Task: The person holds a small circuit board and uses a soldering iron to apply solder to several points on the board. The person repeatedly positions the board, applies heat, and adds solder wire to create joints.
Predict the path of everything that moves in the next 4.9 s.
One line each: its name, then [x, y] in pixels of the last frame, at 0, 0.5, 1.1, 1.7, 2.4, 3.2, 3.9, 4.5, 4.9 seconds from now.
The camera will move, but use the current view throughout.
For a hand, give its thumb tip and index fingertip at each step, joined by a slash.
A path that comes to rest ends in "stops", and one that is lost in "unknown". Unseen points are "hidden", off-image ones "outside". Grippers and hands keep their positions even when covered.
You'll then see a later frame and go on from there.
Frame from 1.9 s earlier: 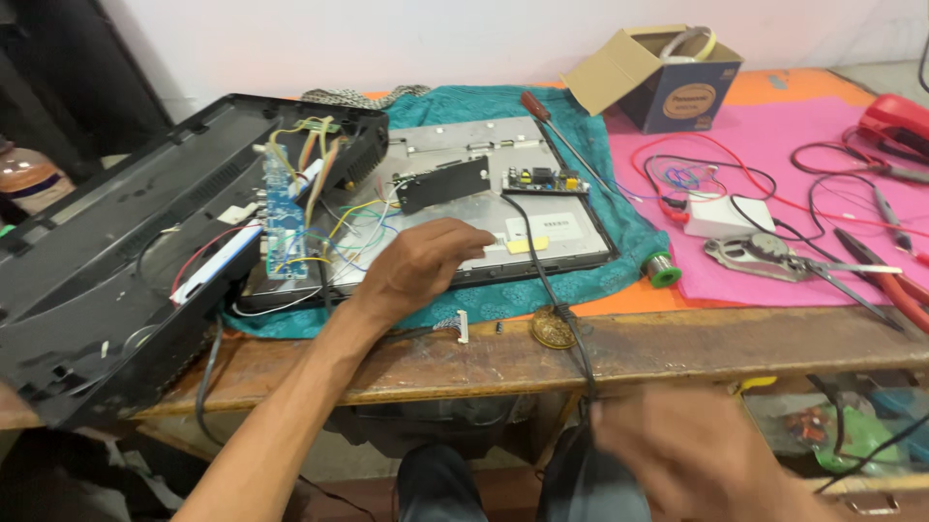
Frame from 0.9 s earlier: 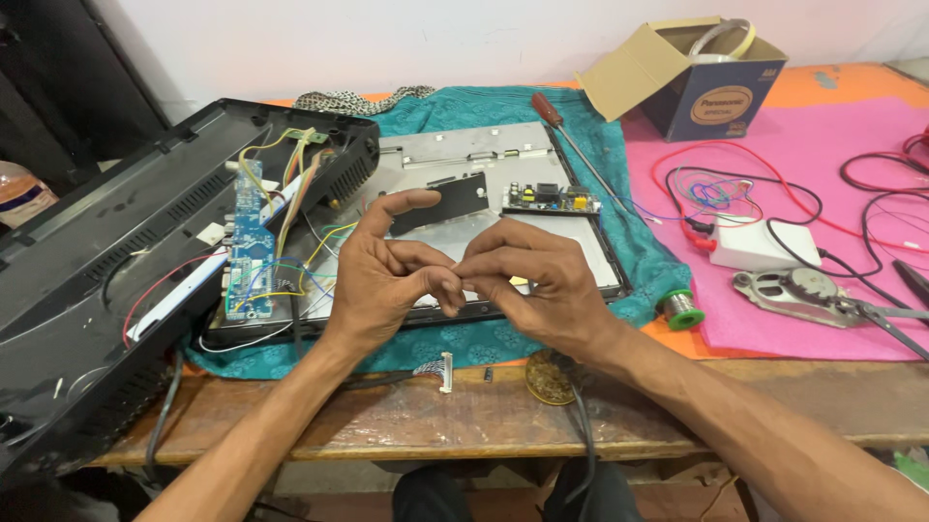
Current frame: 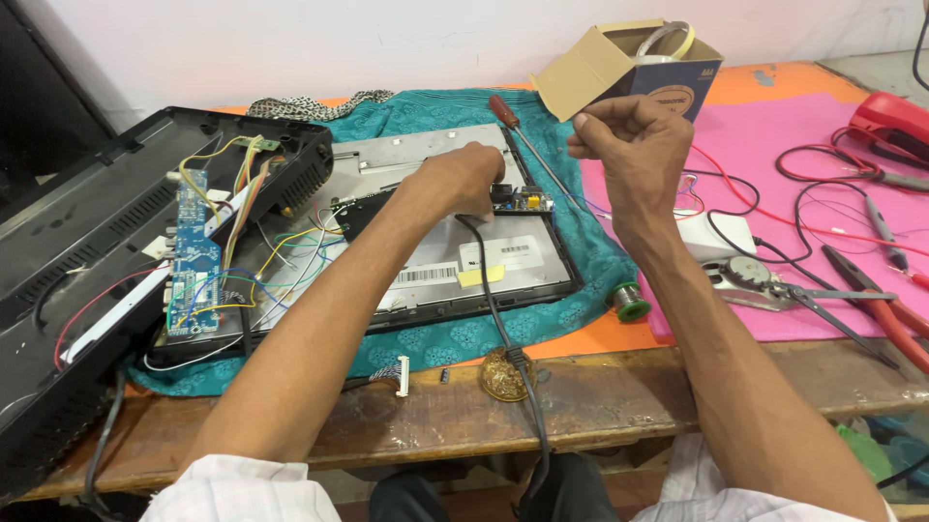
small circuit board with yellow components and black backing: [517, 200] [507, 191] [475, 189] [454, 189] [454, 190] [458, 191] [456, 194] [450, 180] [451, 185]
left hand: [481, 220]/[489, 186] [488, 205]/[505, 166] [472, 222]/[472, 152] [463, 215]/[459, 154] [467, 217]/[463, 154] [472, 223]/[465, 161] [473, 226]/[466, 164] [464, 209]/[457, 152] [466, 209]/[457, 159]
right hand: [583, 116]/[586, 115] [559, 129]/[559, 116] [519, 162]/[516, 153] [504, 190]/[496, 171] [484, 207]/[489, 163] [483, 206]/[478, 189] [483, 212]/[472, 196] [477, 215]/[469, 188] [473, 215]/[463, 192]

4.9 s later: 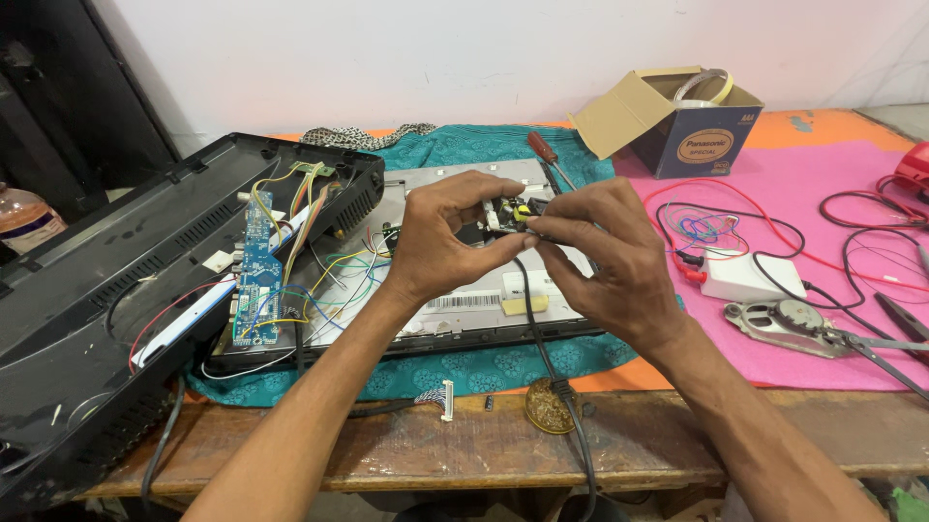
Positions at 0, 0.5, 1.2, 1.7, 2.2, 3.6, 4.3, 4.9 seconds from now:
small circuit board with yellow components and black backing: [515, 215] [540, 209] [550, 215] [552, 218] [551, 218] [558, 219] [547, 224] [547, 225]
left hand: [529, 238]/[524, 191] [523, 240]/[520, 180] [534, 255]/[510, 148] [532, 258]/[512, 165] [531, 259]/[509, 168] [526, 253]/[518, 195] [521, 257]/[512, 203] [522, 259]/[513, 203]
right hand: [537, 243]/[534, 222] [544, 241]/[560, 171] [549, 242]/[573, 150] [548, 244]/[580, 149] [545, 246]/[582, 149] [548, 248]/[604, 141] [541, 251]/[590, 147] [542, 252]/[590, 148]

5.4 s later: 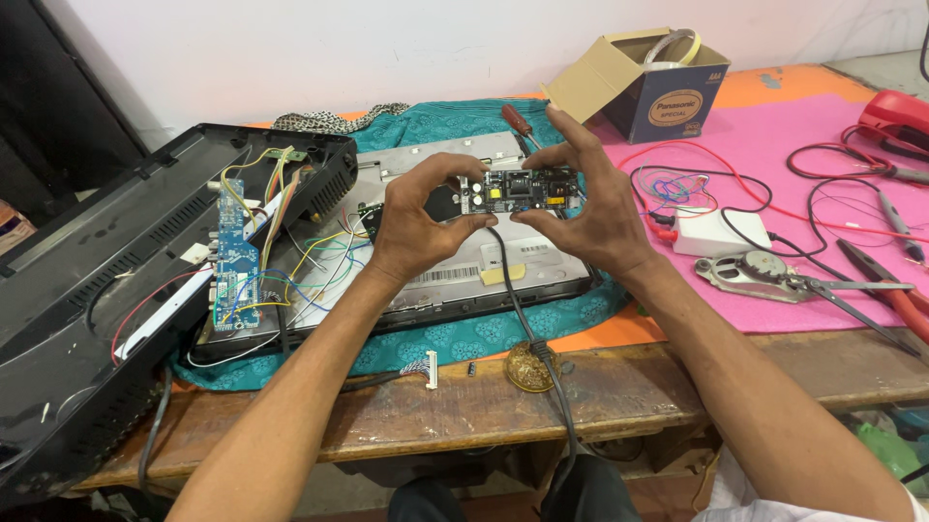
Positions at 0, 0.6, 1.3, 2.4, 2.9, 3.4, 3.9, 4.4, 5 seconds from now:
small circuit board with yellow components and black backing: [520, 190] [521, 188] [522, 188] [521, 189] [523, 186] [506, 197] [517, 208] [522, 208] [523, 213]
left hand: [495, 222]/[481, 178] [498, 225]/[484, 175] [498, 225]/[484, 174] [498, 225]/[484, 174] [500, 224]/[485, 170] [513, 224]/[484, 167] [523, 217]/[474, 185] stops
right hand: [517, 221]/[553, 110] [519, 219]/[556, 109] [519, 219]/[556, 108] [520, 219]/[557, 104] [522, 216]/[557, 102] [532, 204]/[523, 131] [538, 188]/[507, 157] stops

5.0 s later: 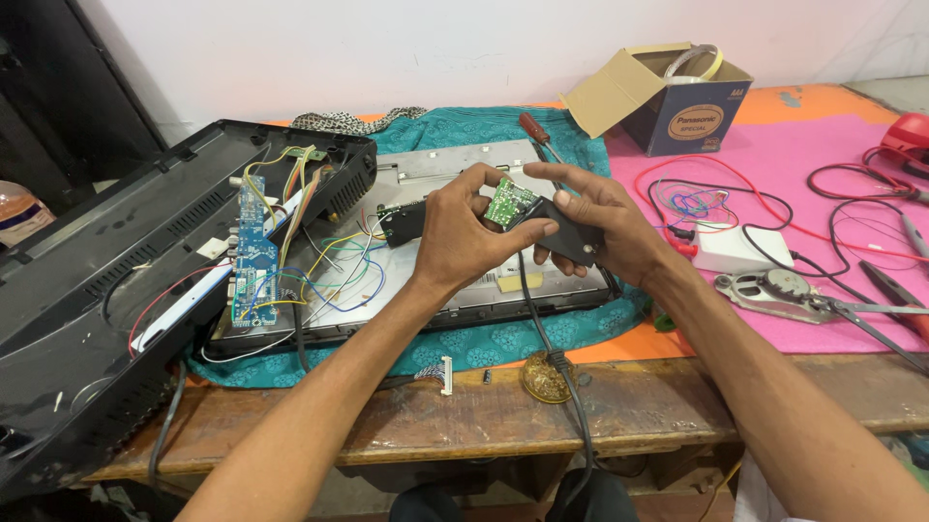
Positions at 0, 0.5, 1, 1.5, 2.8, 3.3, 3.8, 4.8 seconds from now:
small circuit board with yellow components and black backing: [544, 222] [545, 225] [540, 224] [542, 221] [541, 223] [539, 226] [531, 231] [507, 249]
left hand: [546, 225]/[511, 187] [544, 226]/[507, 198] [548, 232]/[510, 198] [548, 235]/[505, 208] [550, 249]/[506, 209] [548, 256]/[504, 211] [514, 267]/[491, 210] [350, 219]/[361, 205]
right hand: [560, 194]/[526, 170] [559, 195]/[525, 170] [550, 200]/[528, 179] [550, 196]/[541, 183] [548, 199]/[541, 197] [546, 203]/[538, 202] [541, 214]/[535, 206] [399, 251]/[372, 203]

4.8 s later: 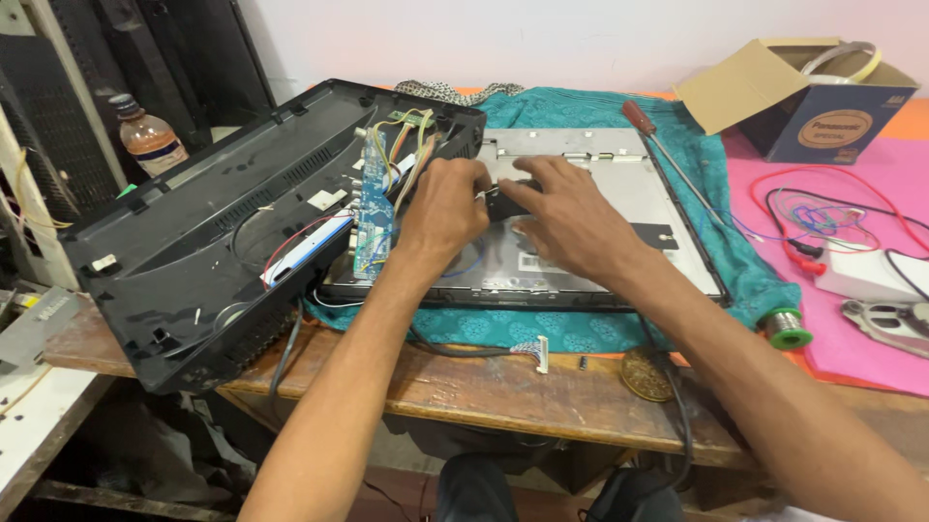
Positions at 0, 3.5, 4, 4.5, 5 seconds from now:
yellow soldering iron: hidden hidden [683, 150] [657, 158] [647, 160]
left hand: [474, 195]/[486, 183] [497, 199]/[498, 193] stops

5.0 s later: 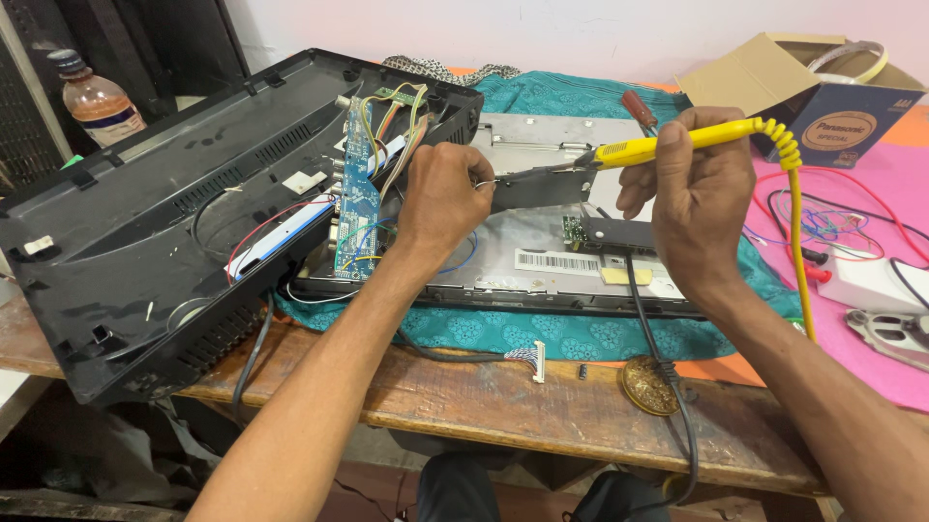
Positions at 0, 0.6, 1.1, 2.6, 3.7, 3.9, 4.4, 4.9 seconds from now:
yellow soldering iron: [653, 148] [651, 149] [646, 151] [650, 153] [628, 164] [625, 167] [706, 133] [670, 135]
thin white wire: [483, 183] [482, 183] [483, 184] [477, 176] [479, 174] [479, 174] [481, 173] [518, 179]
left hand: [485, 180]/[490, 175] [484, 180]/[489, 176] [484, 181]/[489, 177] [466, 183]/[474, 167] [467, 184]/[475, 172] [466, 183]/[475, 172] [470, 176]/[477, 167] [514, 185]/[513, 175]
right hand: [670, 127]/[674, 140] [667, 129]/[670, 139] [662, 136]/[666, 142] [669, 138]/[671, 145] [640, 154]/[646, 151] [636, 159]/[643, 155] [714, 134]/[726, 129] [606, 235]/[655, 163]

